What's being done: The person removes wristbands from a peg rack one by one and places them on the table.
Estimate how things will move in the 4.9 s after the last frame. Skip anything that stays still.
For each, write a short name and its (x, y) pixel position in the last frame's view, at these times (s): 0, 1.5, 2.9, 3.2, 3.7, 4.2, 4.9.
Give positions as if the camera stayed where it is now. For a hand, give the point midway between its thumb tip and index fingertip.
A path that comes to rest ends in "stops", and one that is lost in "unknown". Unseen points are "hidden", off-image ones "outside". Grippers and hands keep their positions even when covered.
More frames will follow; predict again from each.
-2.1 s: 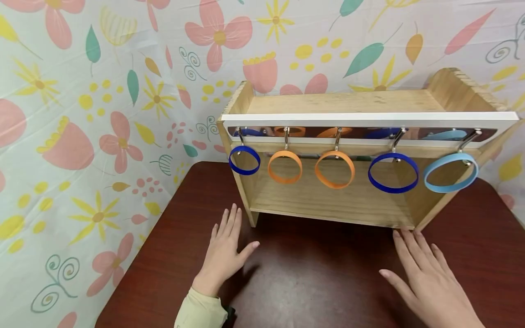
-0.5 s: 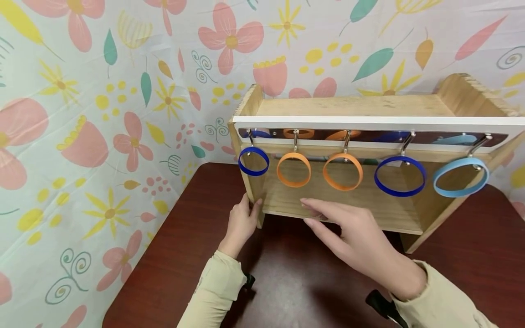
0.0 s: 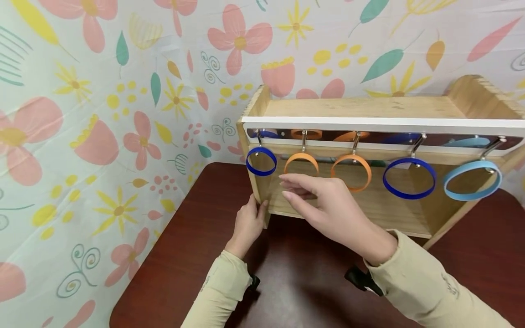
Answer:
dark blue wristband: (261, 161) (261, 161) (262, 165) (263, 167) (264, 170) (275, 186) (293, 208)
right hand: (289, 189) (281, 167) (282, 171) (283, 171) (286, 176) (298, 190) (314, 210)

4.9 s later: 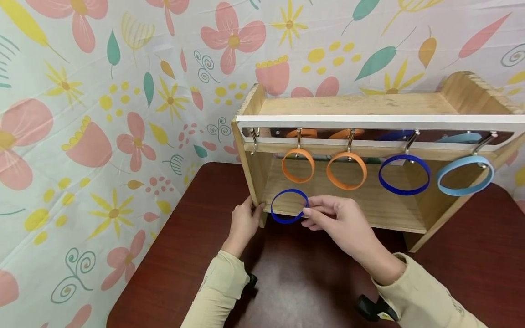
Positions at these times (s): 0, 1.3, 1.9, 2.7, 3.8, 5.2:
dark blue wristband: (290, 207) (299, 230) (298, 243) (290, 253) (284, 260) (286, 263)
right hand: (310, 209) (320, 233) (318, 245) (310, 254) (302, 259) (306, 257)

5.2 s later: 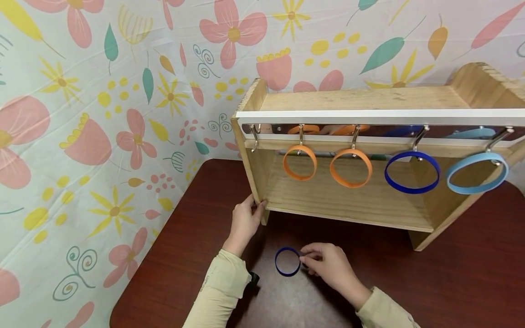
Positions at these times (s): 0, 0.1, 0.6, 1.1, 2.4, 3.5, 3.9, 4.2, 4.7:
right hand: (308, 256) (309, 253) (312, 238) (315, 227) (321, 202) (317, 182) (318, 182) (323, 178) (327, 182)

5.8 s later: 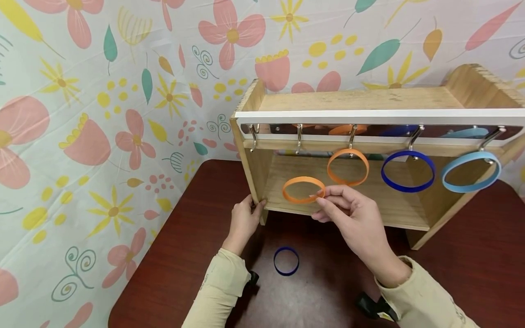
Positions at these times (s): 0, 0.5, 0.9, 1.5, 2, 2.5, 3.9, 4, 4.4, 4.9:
orange wristband: (304, 190) (308, 201) (314, 205) (319, 211) (324, 220) (323, 232) (314, 263) (314, 265) stops
right hand: (327, 199) (330, 208) (337, 212) (343, 217) (347, 225) (344, 236) (333, 263) (333, 265) stops

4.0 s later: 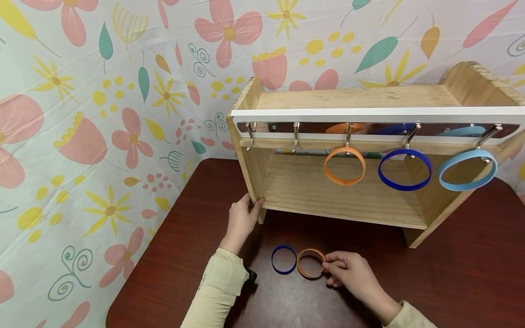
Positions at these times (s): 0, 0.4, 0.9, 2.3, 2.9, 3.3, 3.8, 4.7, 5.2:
right hand: (330, 264) (330, 267) (331, 268) (342, 246) (350, 236) (358, 224) (361, 216) (365, 202) (365, 193)

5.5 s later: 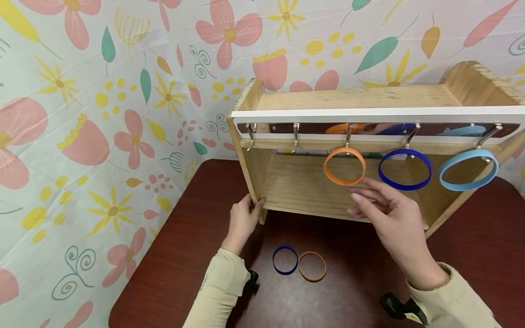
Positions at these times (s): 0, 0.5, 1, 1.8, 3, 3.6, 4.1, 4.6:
orange wristband: (345, 167) (345, 167) (345, 167) (346, 167) (348, 180) (351, 190) (352, 196) (352, 207)
right hand: (365, 189) (362, 188) (359, 187) (366, 183) (372, 190) (376, 198) (376, 205) (376, 216)

